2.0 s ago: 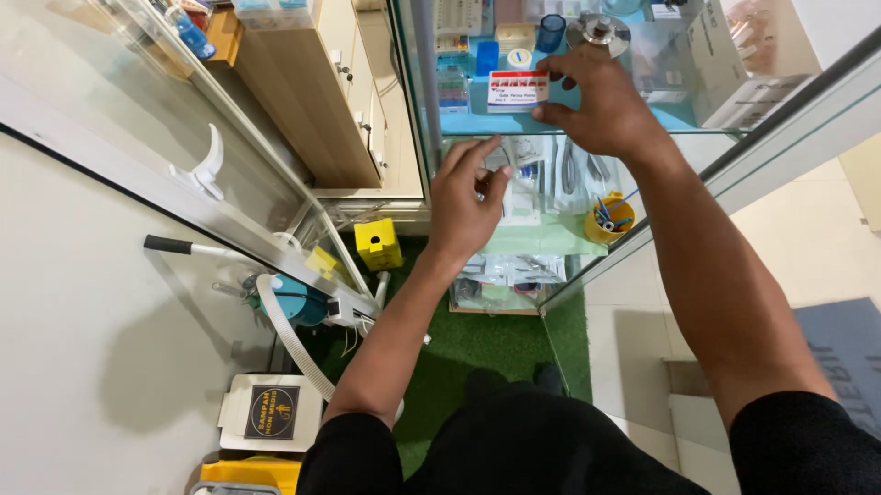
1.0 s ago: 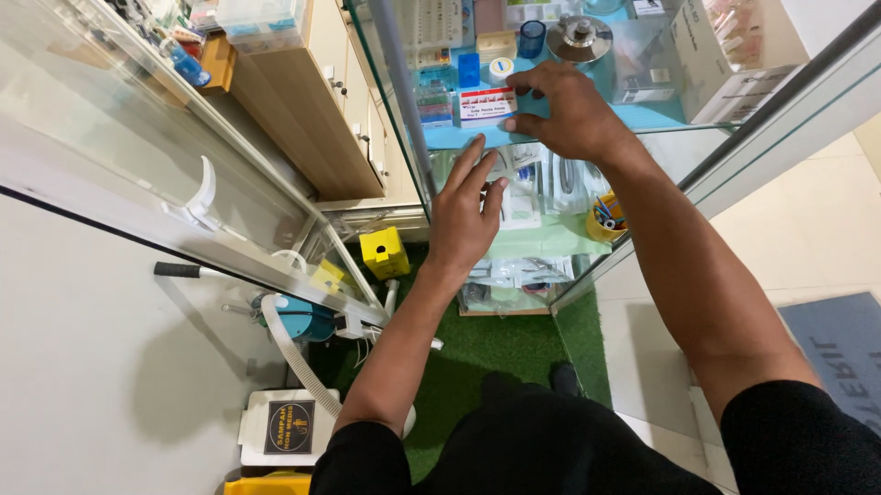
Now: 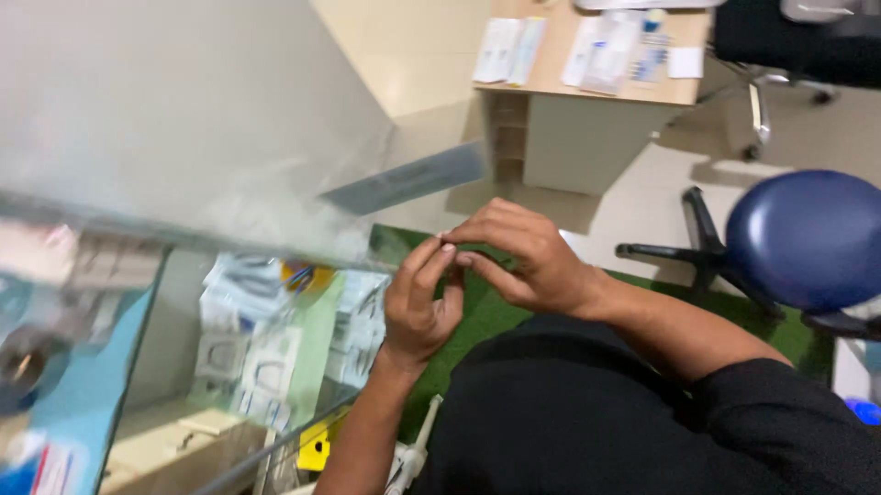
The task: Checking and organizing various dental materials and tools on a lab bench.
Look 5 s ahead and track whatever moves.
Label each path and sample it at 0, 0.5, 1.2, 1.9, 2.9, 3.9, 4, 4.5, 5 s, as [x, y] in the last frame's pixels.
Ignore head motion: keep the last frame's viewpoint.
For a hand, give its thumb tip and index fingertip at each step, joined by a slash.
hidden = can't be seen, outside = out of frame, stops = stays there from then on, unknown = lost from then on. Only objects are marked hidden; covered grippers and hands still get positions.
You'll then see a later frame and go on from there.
clear plastic case with blue clasp: [611, 52] [611, 52] [611, 52] [653, 57] [706, 23] [647, 75] [647, 77] [620, 93] [620, 93]
pack of multicolored strips: [526, 51] [526, 51] [526, 51] [526, 51] [526, 51] [526, 51] [526, 51] [566, 56] [581, 67]
left hand: [456, 263]/[447, 244] [720, 104]/[724, 60] [670, 93]/[622, 64] [641, 51]/[663, 47] [754, 38]/outside [687, 69]/[636, 51] [684, 72]/[631, 55] [582, 66]/[563, 58] [584, 75]/[572, 67]
right hand: [464, 257]/[451, 233] [746, 76]/[745, 59] [739, 77]/[734, 70] [730, 9]/[705, 2] outside [705, 82]/[700, 60] [704, 83]/[697, 62] [683, 78]/[681, 61] [650, 70]/[648, 59]

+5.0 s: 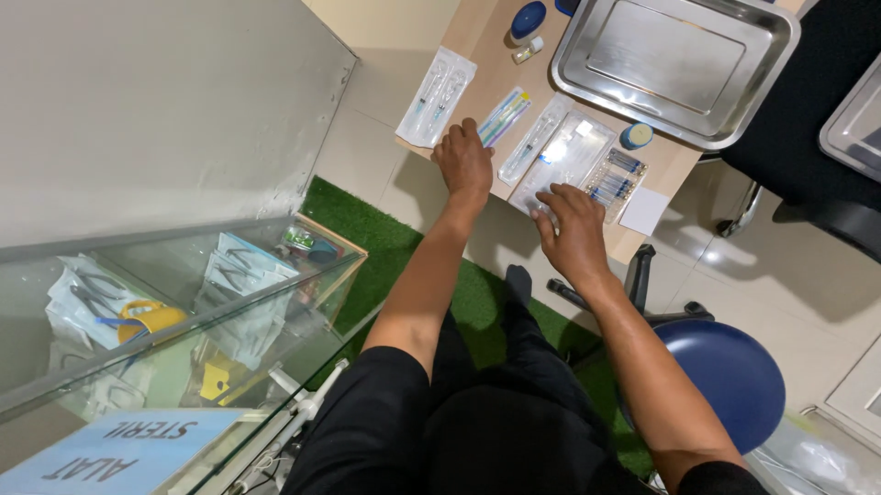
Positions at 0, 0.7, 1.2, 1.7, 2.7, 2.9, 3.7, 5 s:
pack of multicolored strips: [498, 121] [537, 190] [428, 380] outside [167, 394] [171, 394] [173, 386] [180, 379]
left hand: [487, 150]/[475, 135] [478, 255]/[464, 199] outside/[297, 461] outside [131, 450]/[128, 453] [134, 448]/[131, 447] [127, 441]/[113, 445] [151, 430]/[127, 432]
right hand: [536, 215]/[540, 197] [598, 197]/[594, 190] [446, 450]/[439, 445] outside [146, 407]/[129, 398] stops

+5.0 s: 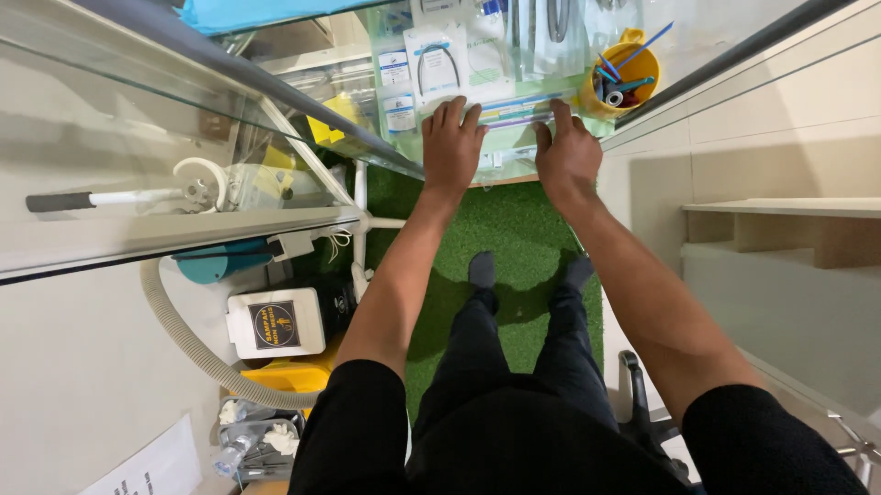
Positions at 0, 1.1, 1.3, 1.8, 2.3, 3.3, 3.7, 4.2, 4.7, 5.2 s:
pack of multicolored strips: [515, 111] [502, 94] [506, 93] [529, 46] stops
left hand: [487, 132]/[478, 104] [474, 128]/[479, 110] [479, 126]/[481, 106] [554, 164]/[566, 145] [728, 350]/[756, 348] outside outside outside outside outside
right hand: [539, 126]/[554, 101] [525, 122]/[531, 87] [527, 129]/[531, 91] [571, 175]/[585, 134] [747, 365]/[777, 349] outside outside outside outside outside

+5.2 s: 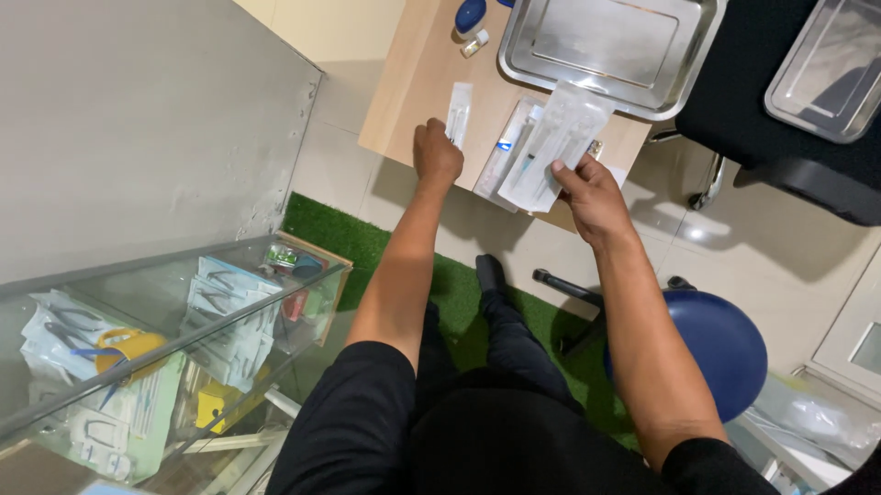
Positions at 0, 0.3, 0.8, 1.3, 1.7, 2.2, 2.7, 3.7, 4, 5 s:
wide double syringe packet: [556, 147] [538, 150] [500, 166] [438, 200] [382, 293] [282, 451] [228, 420] [188, 455] [172, 441] [92, 394]
narrow single syringe packet: [457, 118] [430, 144] [447, 158] [415, 215] [352, 328] outside [200, 491] outside outside [53, 467]
left hand: [448, 147]/[440, 128] [436, 163]/[409, 152] [454, 189]/[441, 172] [420, 266]/[418, 239] [356, 422]/[340, 385] outside outside outside outside outside
right hand: [557, 162]/[550, 152] [540, 168]/[532, 157] [499, 192]/[491, 161] [428, 265]/[420, 231] [366, 401]/[333, 367] outside outside outside outside outside/[40, 484]

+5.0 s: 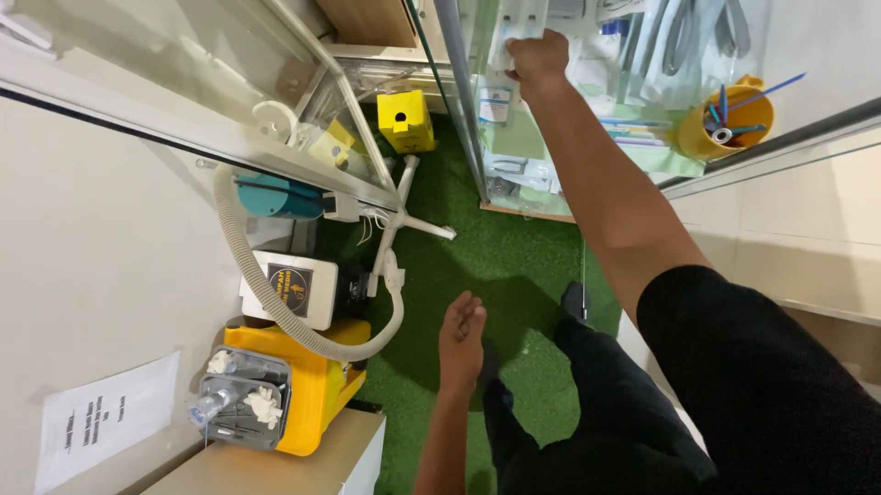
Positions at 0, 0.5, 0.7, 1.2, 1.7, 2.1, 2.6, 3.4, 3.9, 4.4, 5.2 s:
wide double syringe packet: [520, 30] [568, 12] [567, 7] outside outside outside outside outside outside outside hidden
narrow single syringe packet: [504, 30] [560, 20] [559, 17] [554, 7] [562, 10] [547, 12] [533, 2] hidden hidden hidden hidden
left hand: [478, 311]/[469, 295] [474, 315]/[466, 299] [492, 313]/[482, 294] [568, 113]/[553, 76] [601, 106]/[575, 71] [608, 101]/[579, 66] [606, 104]/[580, 69] [654, 324]/[680, 229] outside outside outside
right hand: [509, 42]/[521, 36] [589, 17]/[596, 5] unknown

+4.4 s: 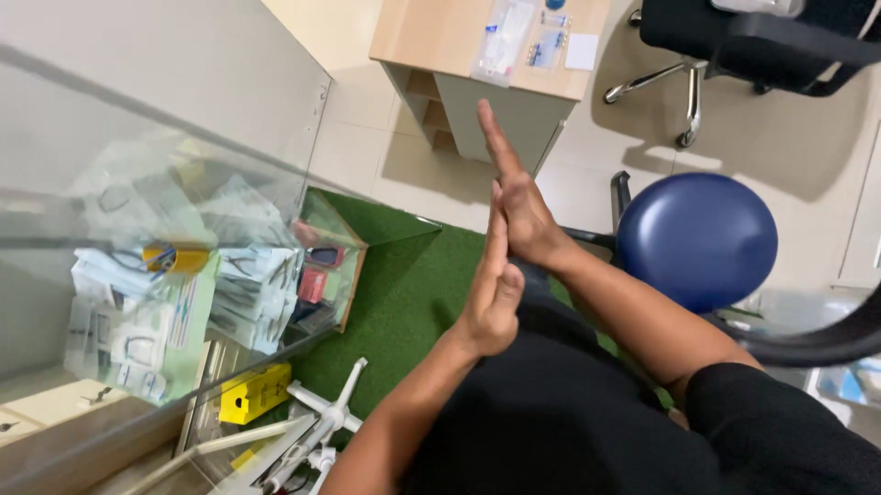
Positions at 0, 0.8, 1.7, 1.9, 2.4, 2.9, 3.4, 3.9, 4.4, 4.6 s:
left hand: [508, 272]/[486, 193] [513, 16]/[505, 18] [485, 4]/[478, 12] outside/[461, 6] outside outside outside outside outside outside
right hand: [523, 185]/[488, 110] outside outside outside outside outside outside outside outside outside

